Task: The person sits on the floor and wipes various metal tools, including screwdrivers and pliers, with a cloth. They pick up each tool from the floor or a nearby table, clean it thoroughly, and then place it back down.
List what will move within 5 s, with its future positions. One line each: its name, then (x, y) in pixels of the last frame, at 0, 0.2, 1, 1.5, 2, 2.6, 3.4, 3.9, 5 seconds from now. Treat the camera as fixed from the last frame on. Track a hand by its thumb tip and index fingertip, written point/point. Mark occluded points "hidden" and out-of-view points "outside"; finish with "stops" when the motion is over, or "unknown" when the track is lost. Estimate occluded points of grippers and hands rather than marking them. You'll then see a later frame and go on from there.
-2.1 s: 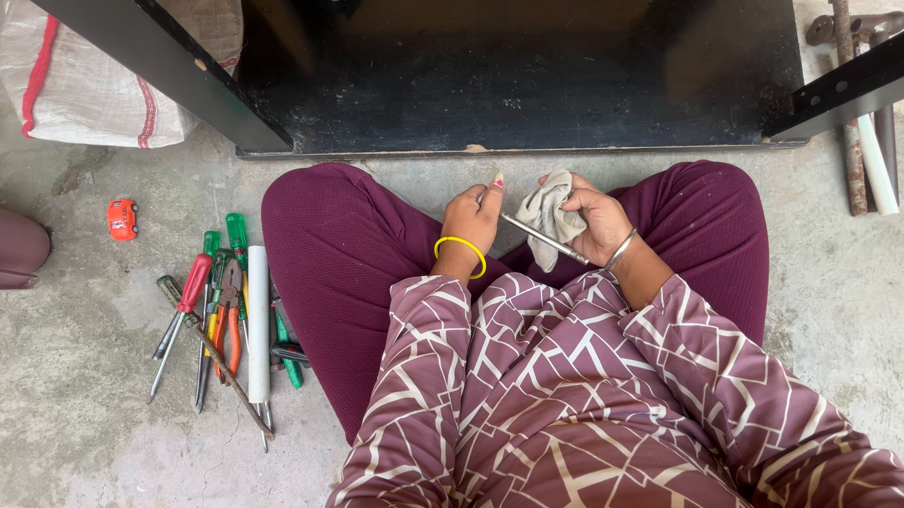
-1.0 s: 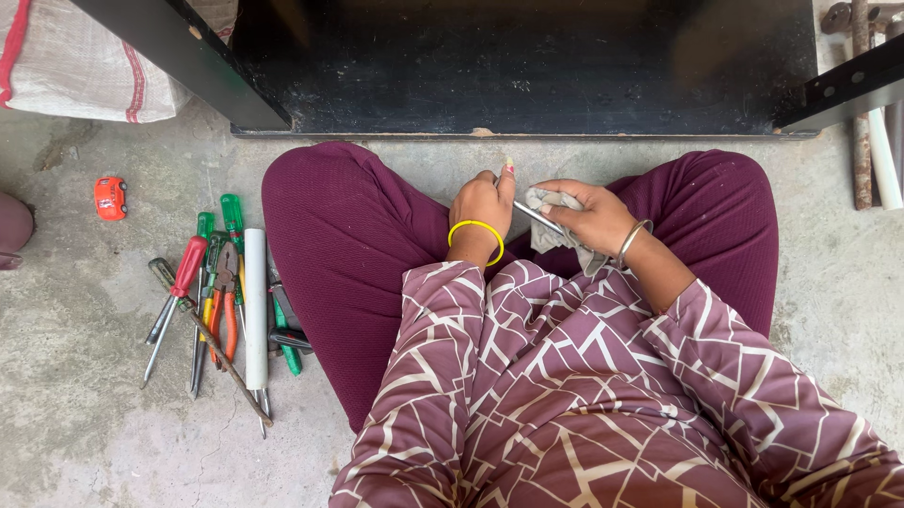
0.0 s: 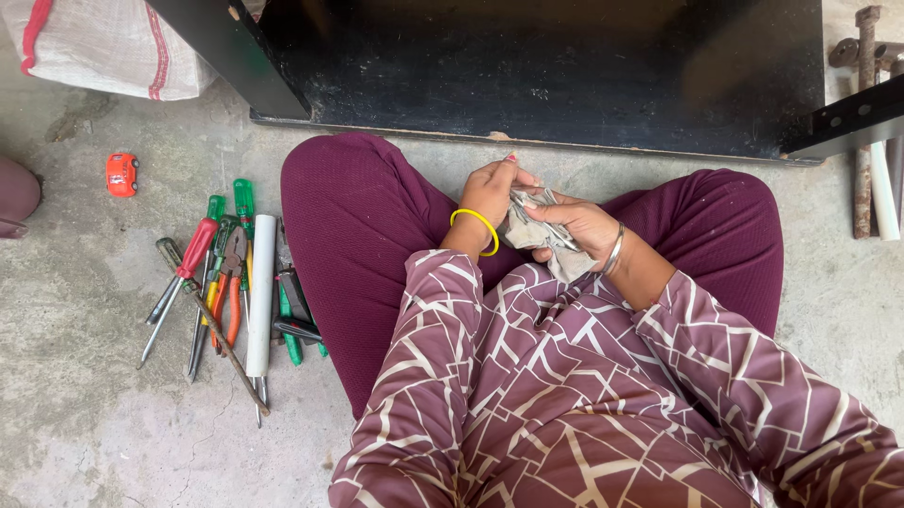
metal engine valve with long stem: (537, 216) (537, 217) (545, 234) (545, 237) (552, 232) (561, 227) (554, 222) (537, 197) (527, 194)
grey-white wiping cloth: (544, 231) (548, 228) (544, 241) (540, 233) (543, 227) (549, 225) (544, 222) (584, 228) (564, 190)
left hand: (513, 159)/(530, 176) (509, 161)/(526, 179) (517, 166)/(531, 157) (514, 170)/(526, 154) (517, 179)/(531, 172) (516, 169)/(542, 167) (518, 173)/(524, 166) (507, 151)/(503, 157) (552, 206)/(540, 175)
right hand: (530, 206)/(512, 203) (544, 215)/(535, 197) (532, 214)/(518, 226) (522, 213)/(517, 195) (514, 219)/(517, 185) (524, 222)/(523, 196) (518, 216)/(520, 187) (566, 221)/(564, 200) (554, 199)/(549, 169)

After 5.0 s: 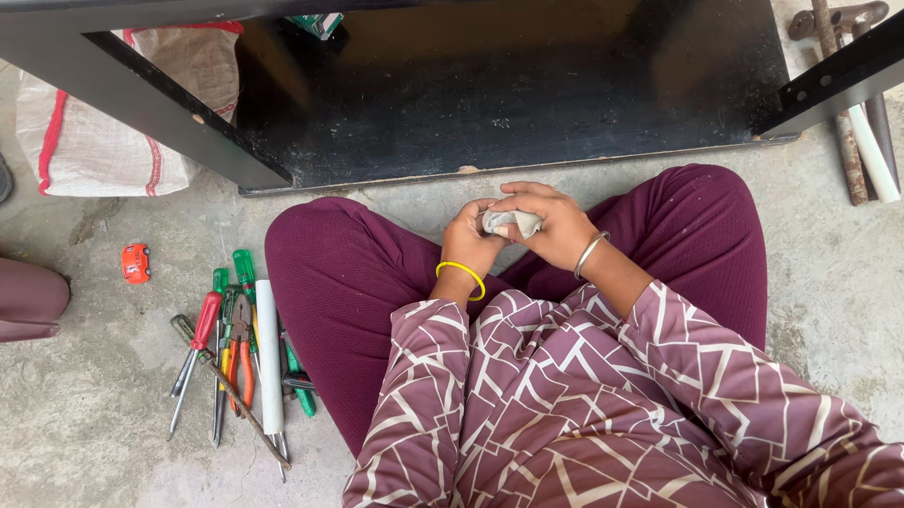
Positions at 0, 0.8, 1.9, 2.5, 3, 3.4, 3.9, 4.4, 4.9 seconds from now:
grey-white wiping cloth: (513, 222) (541, 216) (509, 250) (507, 250) (520, 243) (524, 245) (524, 245) (520, 241) (561, 196)
left hand: (514, 234)/(498, 205) (491, 205)/(483, 185) (475, 205)/(489, 209) (459, 197)/(464, 206) (477, 211)/(481, 193) (483, 210)/(484, 195) (478, 205)/(477, 197) (467, 197)/(464, 187) (473, 198)/(515, 199)
right hand: (505, 231)/(494, 205) (527, 204)/(524, 182) (485, 245)/(485, 241) (485, 252)/(488, 242) (500, 225)/(500, 232) (506, 225)/(502, 234) (506, 229)/(505, 233) (501, 225)/(503, 224) (559, 197)/(562, 170)

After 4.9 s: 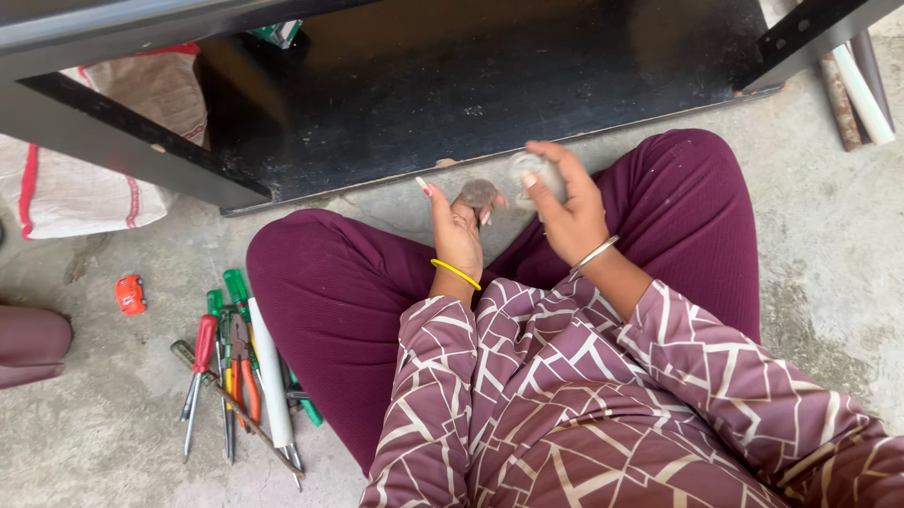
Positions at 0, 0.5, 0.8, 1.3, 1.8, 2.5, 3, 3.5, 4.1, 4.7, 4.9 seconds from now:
metal engine valve with long stem: (479, 205) (482, 231) (487, 229) (493, 235) hidden hidden hidden hidden (474, 220) (469, 222) (467, 223)
grey-white wiping cloth: (534, 181) (505, 216) (505, 214) (497, 216) (504, 231) (479, 250) (479, 253) (489, 264) (500, 256) (487, 241) (486, 249)
left hand: (448, 190)/(492, 188) (472, 203)/(499, 210) (475, 202)/(499, 213) (484, 201)/(503, 218) (463, 200)/(478, 203) (445, 198)/(450, 195) (447, 202)/(444, 185) (455, 208)/(454, 187) (488, 212)/(455, 204) (490, 222)/(468, 198) (455, 216)/(449, 180)
right hand: (531, 182)/(532, 154) (490, 228)/(480, 214) (494, 222)/(484, 206) (499, 219)/(489, 201) (499, 218)/(486, 204) (470, 249)/(457, 217) (469, 251)/(457, 219) (476, 257)/(465, 234) (485, 229)/(496, 220) (480, 224)/(475, 205) (468, 236)/(464, 209)

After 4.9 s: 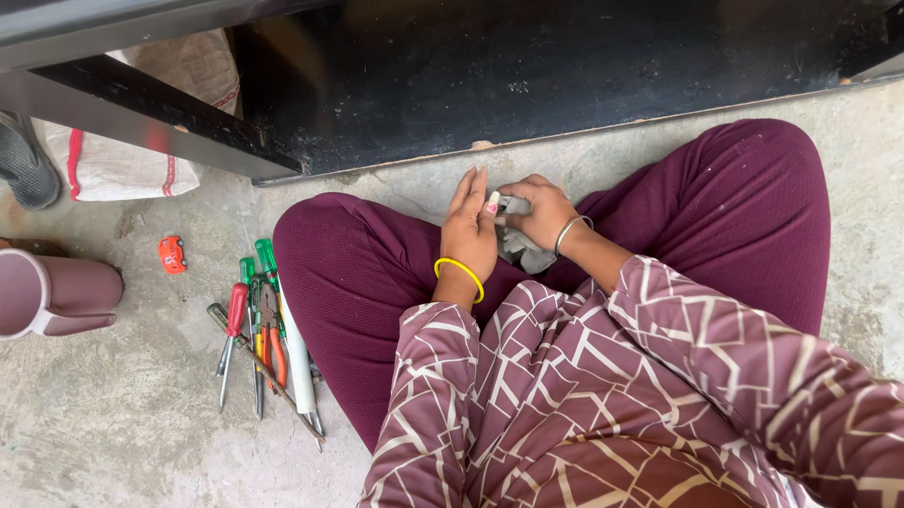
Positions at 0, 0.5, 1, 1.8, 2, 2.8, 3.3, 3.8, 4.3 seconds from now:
left hand: (489, 203)/(485, 164) (476, 201)/(455, 163) (479, 196)/(448, 174) (486, 194)/(481, 188) (474, 189)/(480, 178) (481, 191)/(483, 183) (478, 192)/(476, 187) (461, 195)/(467, 174) (460, 195)/(453, 167)

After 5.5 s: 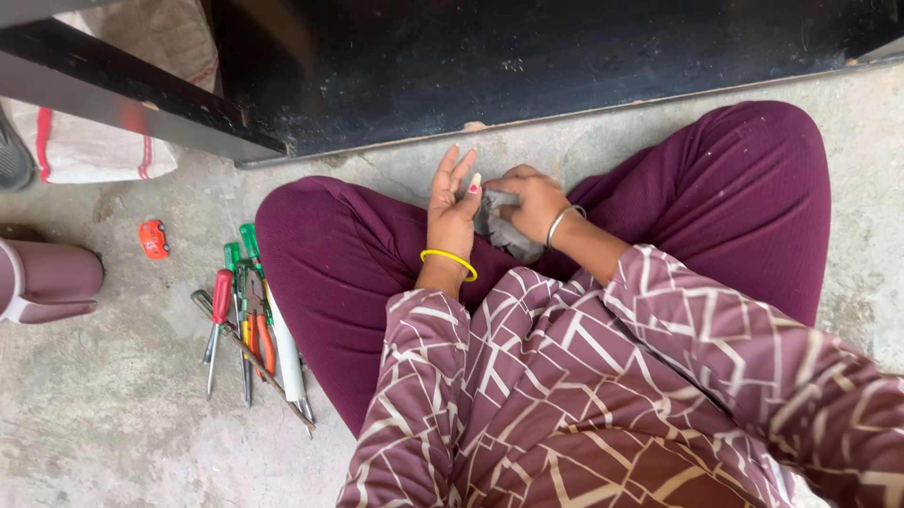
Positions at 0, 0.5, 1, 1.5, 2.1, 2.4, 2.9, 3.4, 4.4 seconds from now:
metal engine valve with long stem: (492, 203) (491, 200) (494, 192) (498, 190) (497, 192) (497, 198) (497, 207) (481, 184) (445, 132)
grey-white wiping cloth: (506, 226) (506, 224) (508, 221) (504, 222) (502, 222) (502, 228) (511, 236) (508, 226) (549, 220)
left hand: (477, 186)/(457, 145) (478, 175)/(472, 154) (484, 174)/(486, 168) (474, 172)/(480, 165) (476, 171)/(477, 163) (486, 171)/(483, 159) (482, 180)/(486, 149) (489, 175)/(485, 152) (442, 104)/(450, 97)
right hand: (499, 213)/(486, 186) (499, 209)/(491, 182) (504, 203)/(495, 175) (503, 205)/(491, 178) (499, 206)/(493, 177) (496, 210)/(491, 183) (502, 219)/(491, 190) (498, 213)/(494, 182) (519, 201)/(521, 195)

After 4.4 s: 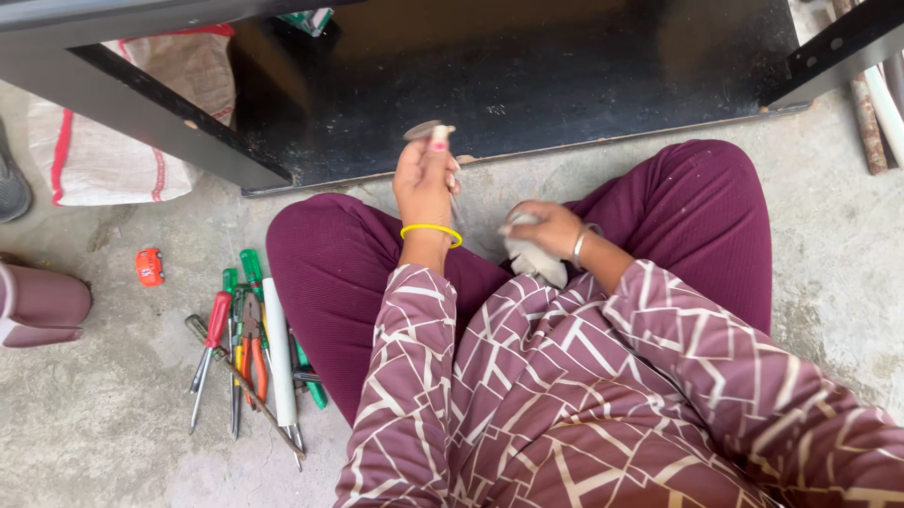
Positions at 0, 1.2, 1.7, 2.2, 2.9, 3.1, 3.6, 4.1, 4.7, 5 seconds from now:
metal engine valve with long stem: (441, 169) (482, 230) (479, 238) (482, 236) (495, 238) (490, 234) (502, 223) (511, 221) (525, 209) (548, 203)
grey-white wiping cloth: (531, 251) (536, 233) (524, 224) (534, 230) (560, 225) (554, 221) (536, 217) (544, 214) (537, 235) (558, 211)
left hand: (439, 145)/(446, 140) (500, 200)/(512, 229) (486, 191)/(505, 215) (496, 195)/(515, 226) (516, 238)/(518, 223) (505, 234)/(507, 220) (507, 221)/(507, 216) (513, 229)/(503, 235) (523, 213)/(525, 237) (531, 220)/(526, 229)
right hand: (504, 234)/(506, 229) (514, 179)/(520, 184) (504, 185)/(519, 175) (514, 181)/(525, 176) (557, 181)/(557, 178) (542, 197)/(549, 178) (518, 205)/(529, 172) (528, 192)/(542, 170) (528, 184)/(524, 194) (565, 154)/(556, 174)

